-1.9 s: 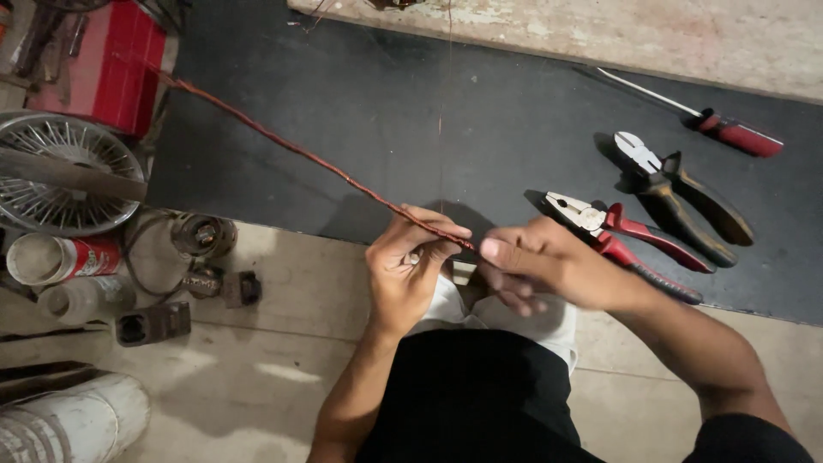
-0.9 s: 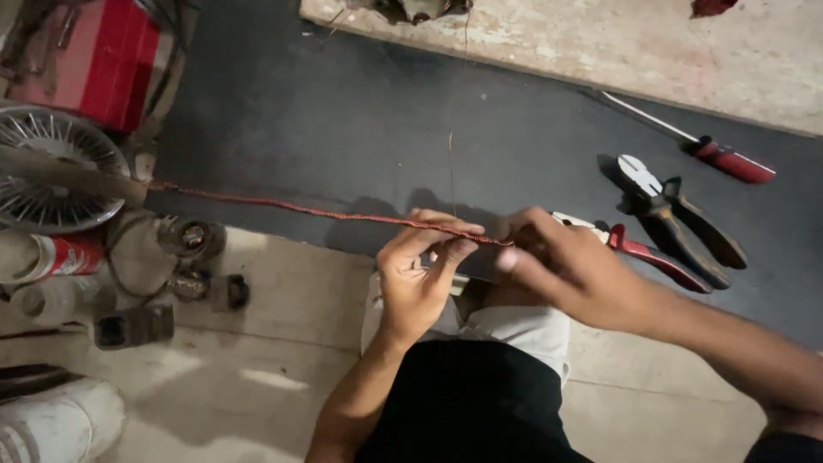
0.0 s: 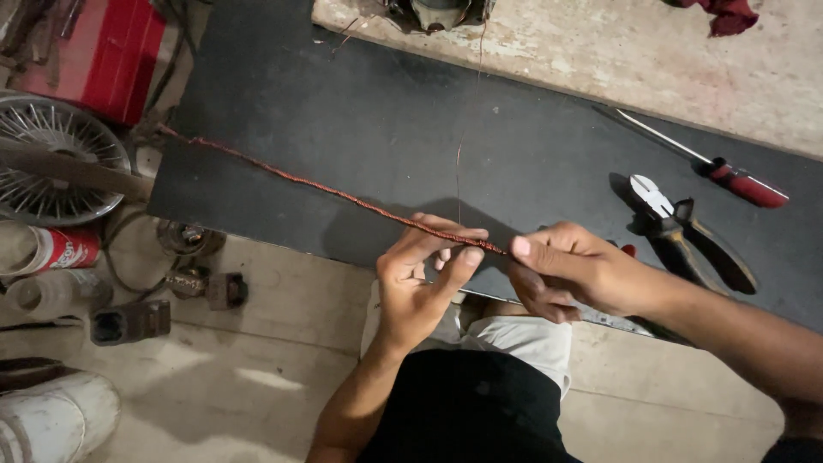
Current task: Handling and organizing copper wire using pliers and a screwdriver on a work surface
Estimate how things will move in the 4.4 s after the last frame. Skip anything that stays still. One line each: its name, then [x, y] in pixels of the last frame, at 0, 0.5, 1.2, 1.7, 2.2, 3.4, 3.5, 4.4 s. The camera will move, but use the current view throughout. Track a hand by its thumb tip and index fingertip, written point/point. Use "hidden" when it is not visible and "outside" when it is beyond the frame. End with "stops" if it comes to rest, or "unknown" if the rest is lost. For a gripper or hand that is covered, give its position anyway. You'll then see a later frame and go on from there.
twisted copper wire bundle: [337, 193] [351, 242] [352, 209] [331, 220] [335, 193] [352, 189] [360, 198] [370, 141]
left hand: [482, 250]/[484, 238] [486, 265]/[482, 249] [475, 238]/[477, 229] [484, 238]/[491, 234] [479, 229]/[487, 228] [481, 208]/[486, 209] [485, 211]/[490, 212] [480, 199]/[485, 205]
right hand: [521, 239]/[542, 294] [510, 265]/[503, 255] [508, 257]/[510, 236] [512, 232]/[530, 278] [511, 249]/[520, 251] [504, 238]/[510, 206] [517, 213]/[517, 205] [521, 221]/[520, 219]

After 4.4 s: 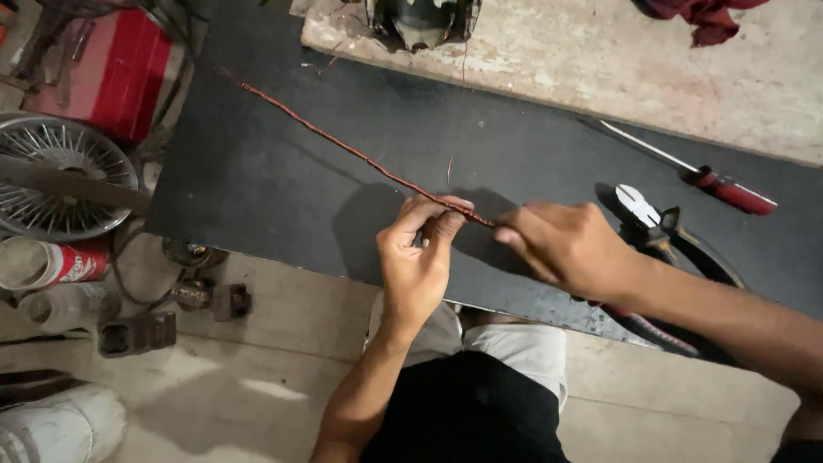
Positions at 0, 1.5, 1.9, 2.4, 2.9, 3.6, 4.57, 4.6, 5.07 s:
twisted copper wire bundle: [360, 156] [349, 172] [350, 179] [345, 170] [348, 211] [343, 203] [311, 211] [293, 212] [310, 48]
red-handled screwdriver: [692, 170] [692, 170] [692, 170] [692, 170] [692, 170] [692, 170] [692, 170] [692, 170] [716, 151]
left hand: [466, 210]/[472, 216] [457, 202]/[464, 209] [453, 198]/[459, 202] [458, 202]/[463, 189] [464, 203]/[466, 200] [458, 198]/[460, 201] [431, 205]/[433, 192] [418, 203]/[421, 190] [425, 111]/[434, 95]
right hand: [508, 231]/[508, 229] [495, 204]/[518, 257] [543, 146]/[506, 201] [512, 215]/[510, 210] [512, 185]/[507, 186] [503, 193]/[509, 222] [517, 101]/[525, 88] [525, 105]/[534, 93] [720, 194]/[738, 163]

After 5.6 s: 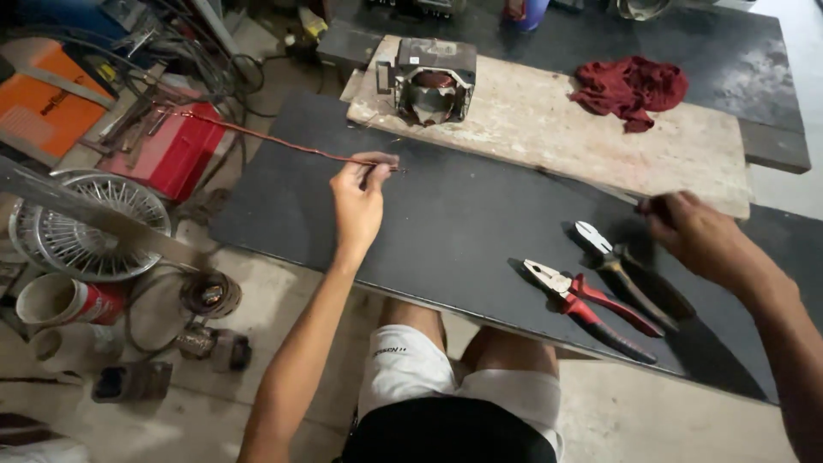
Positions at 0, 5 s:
twisted copper wire bundle: [283, 143] [295, 122]

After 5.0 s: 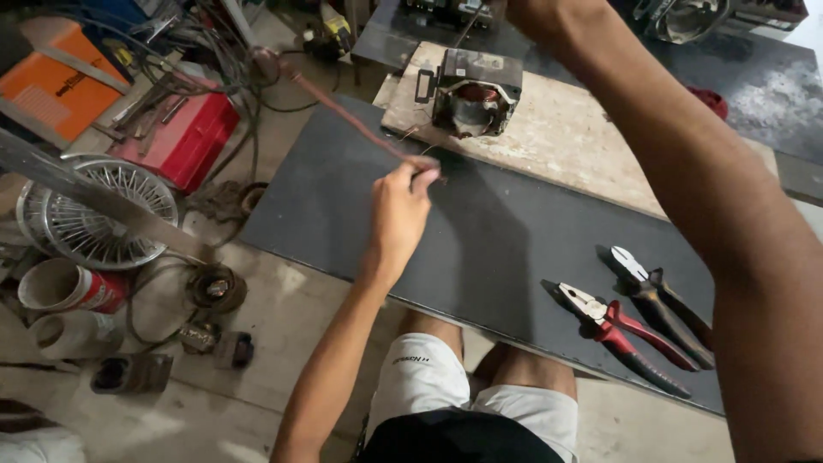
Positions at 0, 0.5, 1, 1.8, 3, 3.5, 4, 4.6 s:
twisted copper wire bundle: [354, 121] [298, 222] [314, 243] [315, 259] hidden hidden [351, 392] [311, 406]
red-handled screwdriver: hidden hidden [493, 14] [475, 30] [548, 38] [565, 115] [604, 161] [608, 178]
left hand: [429, 175]/[432, 172] [388, 237]/[394, 230] [420, 249]/[425, 240] [403, 268]/[410, 260] unknown

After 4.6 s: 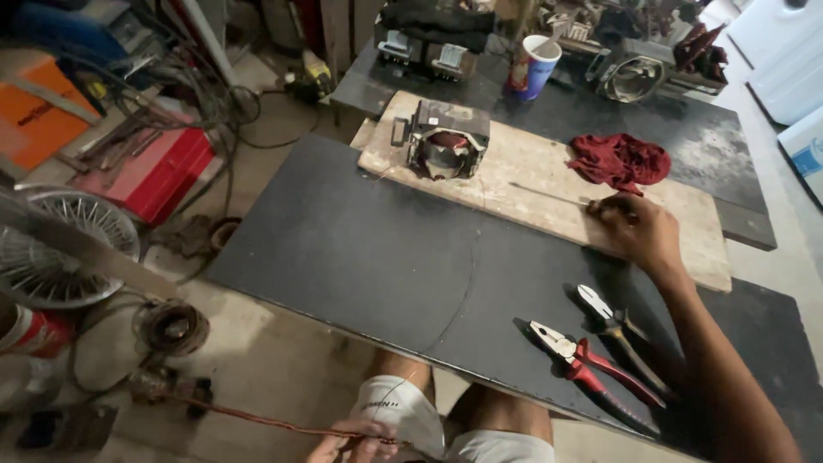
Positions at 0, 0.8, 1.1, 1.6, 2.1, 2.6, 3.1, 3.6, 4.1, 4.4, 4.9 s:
twisted copper wire bundle: [296, 430] [272, 420] [270, 384] [306, 366] [316, 351] [313, 363] [326, 355] [307, 367] [309, 368] [294, 401] outside
red-handled screwdriver: [585, 205] [602, 195] stops
left hand: [369, 440]/[370, 429] [360, 432]/[360, 422] [373, 407]/[377, 397] [394, 393]/[400, 384] [410, 378]/[416, 366] [405, 390]/[412, 381] [414, 388]/[419, 380] [399, 394]/[404, 384] [402, 402]/[408, 394] [380, 449]/[387, 435] outside
right hand: [610, 218]/[610, 204] [503, 216]/[484, 242] [484, 191]/[468, 216] [477, 190]/[469, 190] [474, 158]/[470, 181] [421, 204]/[426, 209] [466, 209]/[475, 212] [444, 238]/[425, 201] [489, 358]/[446, 354] [496, 403]/[487, 391] outside

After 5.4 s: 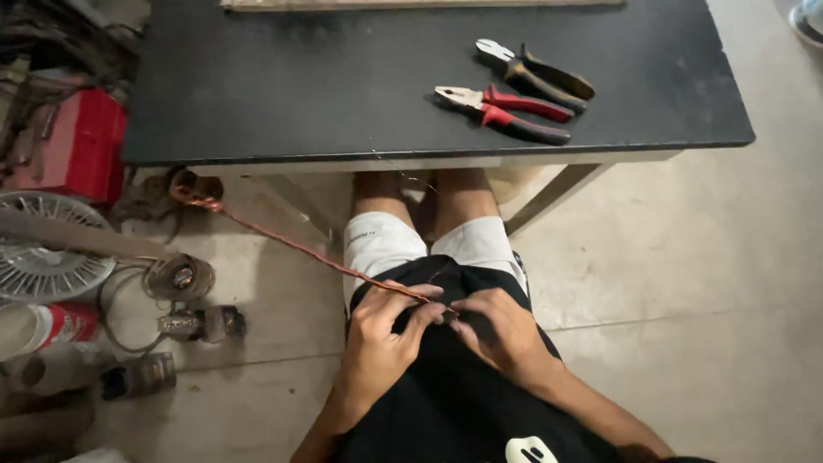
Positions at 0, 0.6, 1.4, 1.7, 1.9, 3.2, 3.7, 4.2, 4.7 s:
twisted copper wire bundle: [328, 262] [339, 253] [338, 266] [349, 315] [354, 319] [346, 246] [350, 261] [347, 226] [361, 252]
left hand: [439, 308]/[438, 295] [449, 314]/[464, 295] [457, 329]/[466, 313] [463, 333]/[464, 318] [467, 342]/[463, 327] [463, 323]/[462, 321] [454, 321]/[458, 312] stops
right hand: [456, 325]/[458, 302] [478, 326]/[478, 314] [482, 334]/[492, 341] [492, 330]/[492, 316] [490, 344]/[493, 326] [486, 339]/[479, 364] [471, 347]/[468, 321] [476, 317]/[503, 359] [482, 312]/[483, 366]

